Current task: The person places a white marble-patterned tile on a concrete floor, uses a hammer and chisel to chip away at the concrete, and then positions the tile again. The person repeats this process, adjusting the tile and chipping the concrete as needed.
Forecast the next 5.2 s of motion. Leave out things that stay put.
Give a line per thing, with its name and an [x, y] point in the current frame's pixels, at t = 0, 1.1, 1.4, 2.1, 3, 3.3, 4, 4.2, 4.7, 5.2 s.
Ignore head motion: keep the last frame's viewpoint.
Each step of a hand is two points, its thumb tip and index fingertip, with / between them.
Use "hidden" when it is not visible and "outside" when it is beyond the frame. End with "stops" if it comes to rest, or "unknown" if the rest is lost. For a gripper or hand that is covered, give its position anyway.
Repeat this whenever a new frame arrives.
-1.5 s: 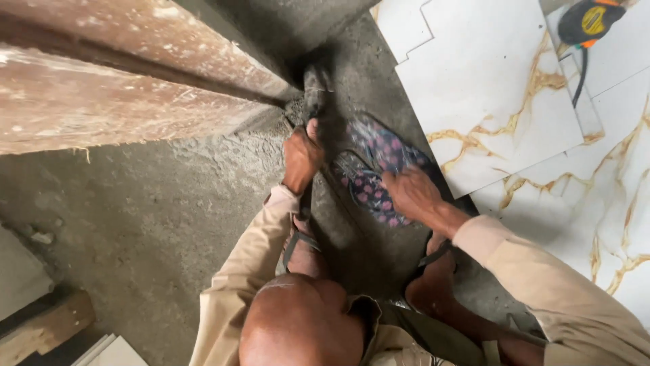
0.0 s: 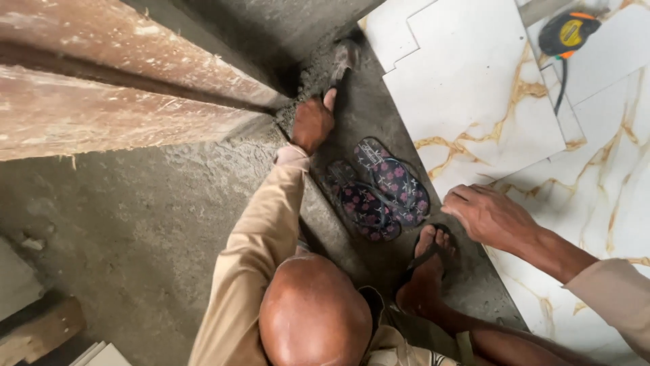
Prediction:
claw hammer: [336, 79] [335, 249] [340, 263] hidden hidden hidden [332, 257] stops
notched white marble-patterned tile: [472, 94] [472, 94] [472, 94] [456, 88] [467, 97] [451, 122] [345, 143] [342, 139] [341, 134] [347, 132]
left hand: [337, 97]/[327, 115] [336, 262]/[332, 245] [344, 273]/[341, 254] [417, 150]/[399, 139] [446, 141]/[446, 128] [430, 165]/[433, 145] [321, 184]/[320, 173] [321, 181]/[320, 172] [312, 175]/[314, 172] [311, 175]/[313, 171]
right hand: [452, 209]/[453, 212] [405, 248]/[404, 238] [402, 251]/[401, 248] [528, 97]/[558, 85] [561, 113]/[562, 128] [552, 128]/[548, 150] [452, 147]/[440, 166] [449, 145]/[437, 167] [444, 144]/[433, 167] [435, 142]/[431, 168]

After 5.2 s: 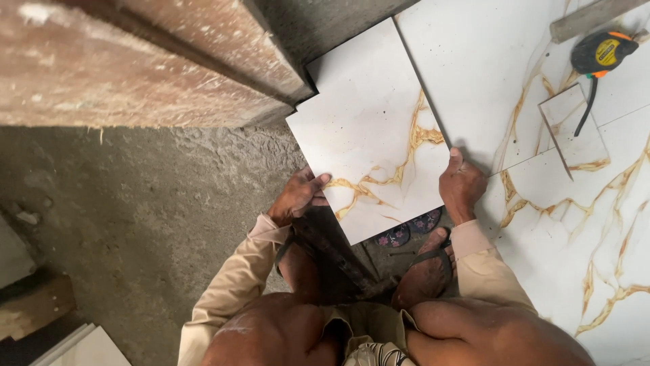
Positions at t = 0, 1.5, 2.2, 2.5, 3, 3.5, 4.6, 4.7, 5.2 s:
left hand: [327, 173]/[328, 170] [319, 172]/[318, 171] [327, 172]/[325, 171] [327, 172]/[325, 172] [321, 174]/[317, 181] [336, 169]/[327, 188] stops
right hand: [456, 151]/[448, 177] [420, 179]/[417, 173] [432, 181]/[423, 172] [429, 181]/[423, 173] [436, 174]/[428, 169] [427, 172]/[427, 174] [470, 174]/[444, 176] [465, 181]/[440, 177] [462, 185]/[439, 180]

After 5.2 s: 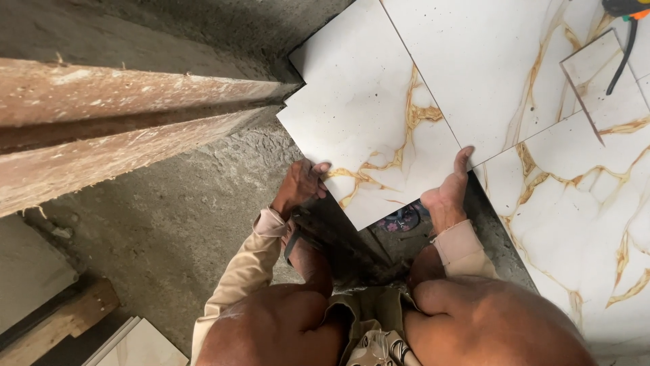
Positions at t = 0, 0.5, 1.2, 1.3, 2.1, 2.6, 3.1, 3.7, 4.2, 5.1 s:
left hand: [329, 161]/[324, 181] [325, 163]/[322, 177] [327, 159]/[325, 182] [326, 159]/[325, 183] [325, 164]/[319, 179] [311, 156]/[311, 166] [317, 152]/[314, 160] [315, 149]/[311, 154] [311, 150]/[308, 157] [309, 152]/[308, 158]
right hand: [474, 160]/[449, 155] [476, 158]/[450, 155] [476, 158]/[451, 155] [477, 156]/[453, 153] [478, 158]/[451, 159] [482, 158]/[454, 156] [485, 141]/[449, 136] [451, 145]/[439, 147] [481, 141]/[446, 140] [480, 152]/[452, 156]

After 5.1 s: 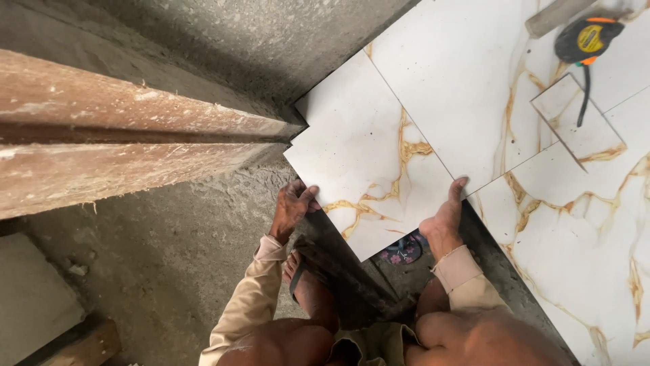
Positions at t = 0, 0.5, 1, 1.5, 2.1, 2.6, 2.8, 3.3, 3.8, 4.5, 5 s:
claw hammer: [345, 277] [345, 277] [345, 277] [345, 277] [325, 257] [333, 136] [360, 157] [375, 161] [374, 156] [344, 113] [349, 115]
notched white marble-patterned tile: [368, 157] [394, 184] [477, 176] [501, 152] [509, 145] [506, 149] [508, 147] [504, 148] stops
left hand: [316, 185]/[315, 191] [334, 208]/[333, 214] [411, 198]/[403, 204] [376, 235]/[378, 234] [314, 254]/[321, 243] [324, 163]/[310, 151] [335, 174]/[321, 164] [344, 178]/[333, 174] [347, 177]/[335, 172] [337, 146]/[321, 160] [338, 141]/[326, 169]
right hand: [472, 180]/[449, 187] [499, 220]/[471, 216] [587, 225]/[555, 210] [622, 178]/[596, 194] [624, 167]/[610, 185] [630, 165]/[601, 182] [632, 165]/[596, 181] [629, 165]/[598, 182] [629, 162]/[600, 177] [626, 161]/[590, 177] [626, 164]/[593, 177]

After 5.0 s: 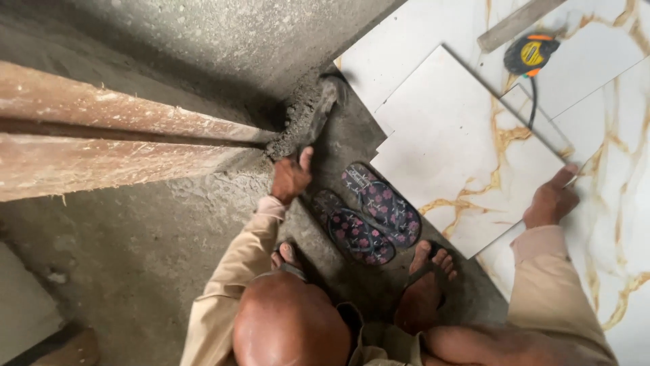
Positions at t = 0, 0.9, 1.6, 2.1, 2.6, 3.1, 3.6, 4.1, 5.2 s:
claw hammer: [317, 122] [292, 133] [301, 153] [302, 153] [308, 158] [308, 154] [316, 149] [303, 153] [326, 163]
left hand: [308, 147]/[298, 174] [293, 167]/[291, 186] [294, 182]/[287, 197] [295, 189]/[292, 199] [301, 194]/[296, 204] [302, 192]/[296, 198] [311, 182]/[308, 171] [301, 191]/[297, 203] [310, 195]/[300, 197]
right hand: [570, 163]/[547, 176] [571, 163]/[547, 185] [560, 175]/[566, 164] [572, 162]/[551, 172] [570, 160]/[549, 162] [569, 164]/[550, 165] [570, 162]/[559, 165] [569, 164]/[553, 167] [569, 161]/[553, 166]

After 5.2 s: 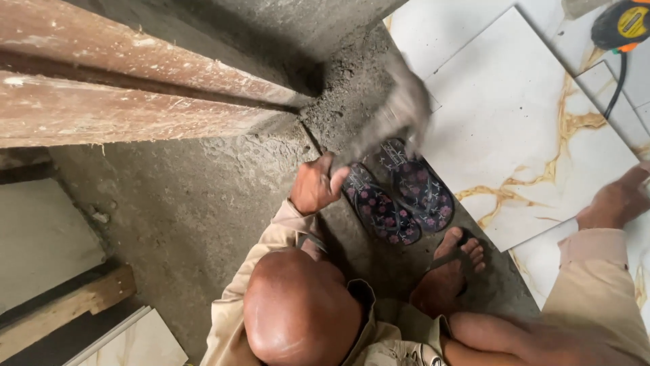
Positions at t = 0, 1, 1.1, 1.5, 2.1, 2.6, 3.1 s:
claw hammer: [366, 140] [366, 153] [345, 148] [372, 159] [323, 117] stops
left hand: [344, 172]/[333, 173] [337, 179]/[327, 177] [326, 169]/[318, 172] [339, 179]/[329, 176] [320, 156]/[314, 176] [322, 159]/[320, 175] [322, 146]/[314, 160]
right hand: outside/[626, 169] [648, 163]/[615, 169] [649, 164]/[617, 170] outside/[618, 176] outside/[615, 175] outside/[617, 177] [647, 161]/[613, 173]

